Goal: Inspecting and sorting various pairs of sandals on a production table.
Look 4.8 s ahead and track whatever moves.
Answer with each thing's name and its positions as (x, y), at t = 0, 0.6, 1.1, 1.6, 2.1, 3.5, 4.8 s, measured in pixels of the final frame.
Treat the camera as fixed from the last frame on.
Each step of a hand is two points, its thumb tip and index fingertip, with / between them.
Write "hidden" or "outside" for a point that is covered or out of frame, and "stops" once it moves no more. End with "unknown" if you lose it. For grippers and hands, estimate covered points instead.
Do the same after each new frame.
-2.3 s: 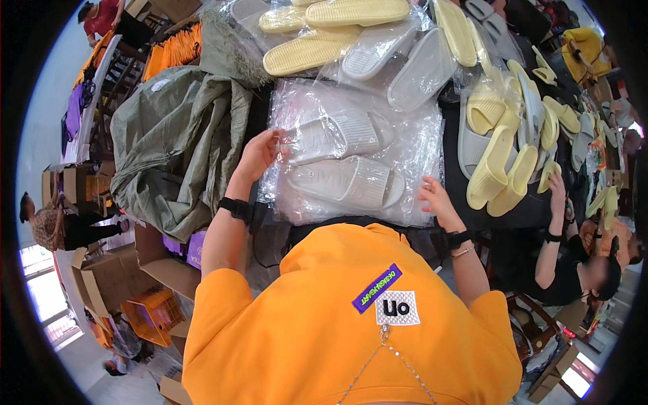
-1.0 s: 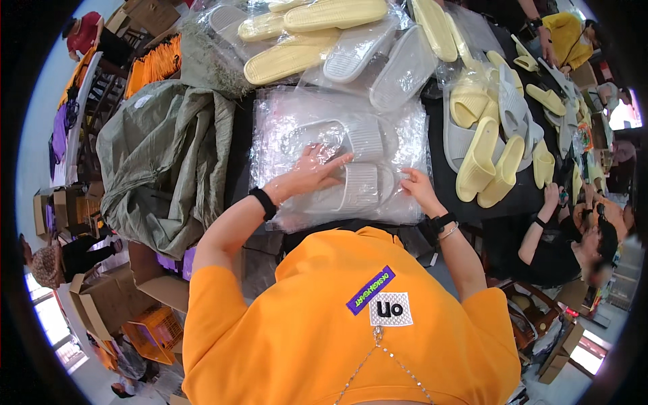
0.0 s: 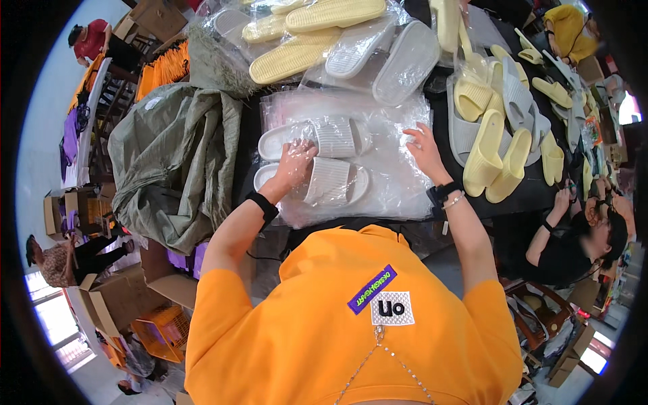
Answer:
pair of light gray sandals: (316, 160) (249, 124) (317, 148) (312, 144) (359, 160) (375, 162) (538, 96)
left hand: (307, 163)/(314, 153) (240, 134)/(233, 119) (311, 153)/(312, 144) (302, 152)/(304, 142) (355, 163)/(362, 153) (348, 173)/(356, 168) (333, 186)/(337, 170)
right hand: (409, 145)/(408, 133) (413, 149)/(415, 133) (409, 150)/(406, 134) (404, 216)/(400, 205) (406, 208)/(405, 206) (416, 167)/(427, 145) (513, 106)/(536, 114)

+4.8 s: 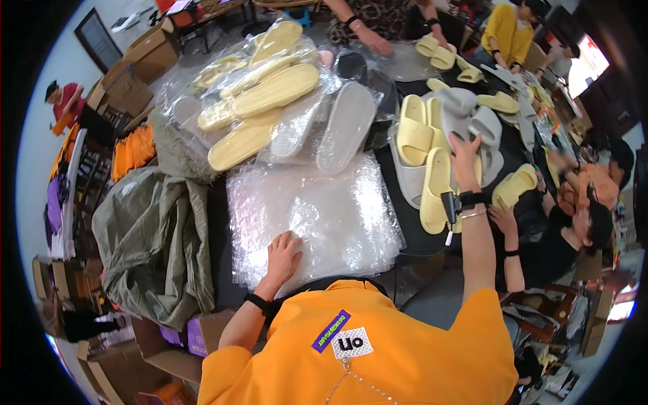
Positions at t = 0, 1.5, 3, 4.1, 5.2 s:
pair of light gray sandals: (323, 124) (316, 138) (334, 217) (307, 229) (276, 231)
clear plastic bag: (318, 128) (317, 138) (321, 219) (310, 226) (315, 222)
left hand: (299, 255)/(300, 241) (291, 191)/(269, 173) (296, 233)/(300, 212) (305, 233)/(300, 214) (273, 239)/(272, 224)
right hand: (451, 137)/(478, 136) (351, 120)/(345, 121) (381, 226)/(383, 216) (357, 211)/(355, 203) (382, 241)/(387, 228)

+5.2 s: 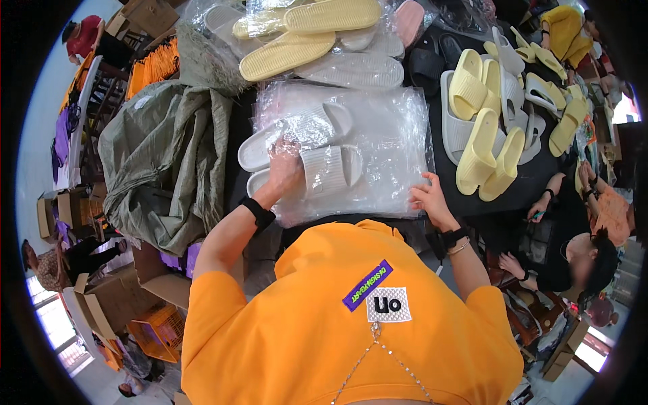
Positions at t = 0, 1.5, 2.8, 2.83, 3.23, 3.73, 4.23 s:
pair of light gray sandals: (304, 154) (327, 120) (267, 147) (262, 146) (324, 133) (360, 159) (419, 127)
left hand: (299, 162)/(300, 146) (319, 133)/(322, 117) (254, 155)/(253, 147) (250, 155)/(249, 147) (310, 148)/(313, 138) (348, 164)/(357, 155) (356, 150)/(365, 130)
right hand: (415, 187)/(422, 175) (415, 186)/(417, 172) (411, 188)/(410, 181) (412, 188)/(411, 181) (411, 161)/(414, 145) (404, 176)/(414, 150) (450, 156)/(455, 143)

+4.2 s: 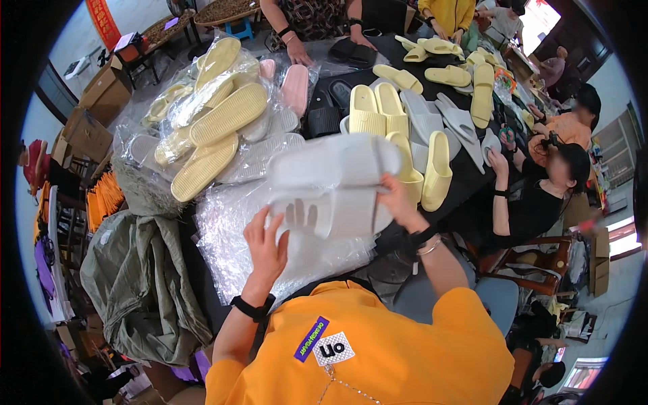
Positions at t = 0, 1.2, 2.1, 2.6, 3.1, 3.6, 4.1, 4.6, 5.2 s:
pair of light gray sandals: (334, 185) (410, 106) stops
pair of pale yellow sandals: (223, 107) (223, 107) (223, 107) (218, 108) (228, 232) (282, 220) stops
clear plastic bag: (223, 107) (223, 107) (223, 107) (216, 109) (238, 199) (281, 218) (284, 223) stops
left hand: (284, 233)/(281, 215) (253, 252)/(245, 241) (183, 151)/(155, 149) (175, 125)/(178, 127) (162, 139)/(175, 134) (175, 201)/(177, 192) (232, 233)/(226, 225) (219, 225)/(232, 221) (284, 234)/(286, 208)
right hand: (371, 196)/(371, 182) (320, 250)/(310, 225) unknown

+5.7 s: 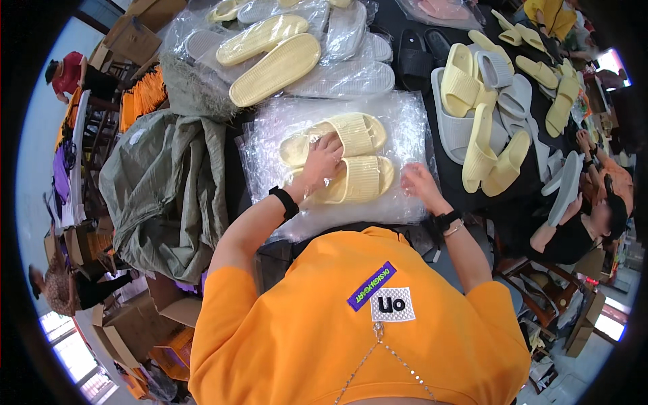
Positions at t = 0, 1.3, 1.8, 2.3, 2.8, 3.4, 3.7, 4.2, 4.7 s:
pair of pale yellow sandals: (338, 160) (377, 156) (348, 138) (281, 145) (316, 178) (309, 165) (342, 179) (345, 176) (377, 170)
left hand: (342, 164)/(345, 146) (380, 157)/(386, 139) (345, 141)/(349, 128) (280, 148)/(274, 133) (316, 182)/(315, 170) (304, 175)/(304, 155) (347, 181)/(348, 168) (343, 183)/(347, 169) (355, 179)/(359, 158)
right hand: (405, 173)/(404, 169) (404, 189)/(401, 187) (398, 193)/(397, 196) (411, 198)/(410, 190) (409, 198)/(408, 186) (416, 196)/(417, 187) (405, 200)/(405, 189) (407, 194)/(415, 174) (412, 184)/(411, 165)

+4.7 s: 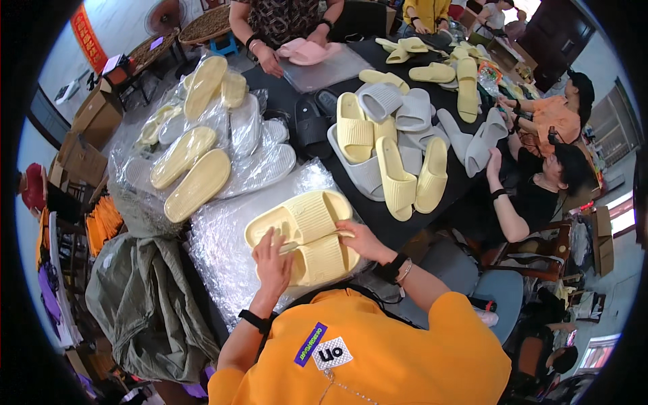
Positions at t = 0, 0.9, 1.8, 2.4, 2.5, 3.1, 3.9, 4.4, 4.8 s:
pair of pale yellow sandals: (306, 241) (423, 91) (405, 89) stops
pair of pale yellow sandals: (190, 172) (190, 172) (190, 172) (190, 173) (189, 174) (223, 162) (281, 240) stops
clear plastic bag: (187, 172) (187, 172) (187, 172) (188, 175) (186, 176) (222, 174) (281, 245) stops
left hand: (289, 255)/(283, 237) (282, 274)/(277, 260) (208, 232)/(198, 223) (164, 201)/(162, 205) (161, 200)/(162, 204) (261, 220)/(265, 212) (257, 282)/(256, 271) (289, 245)/(277, 230) (285, 245)/(278, 235)
right hand: (343, 240)/(336, 224) (421, 127)/(437, 116) (325, 277)/(310, 253) unknown

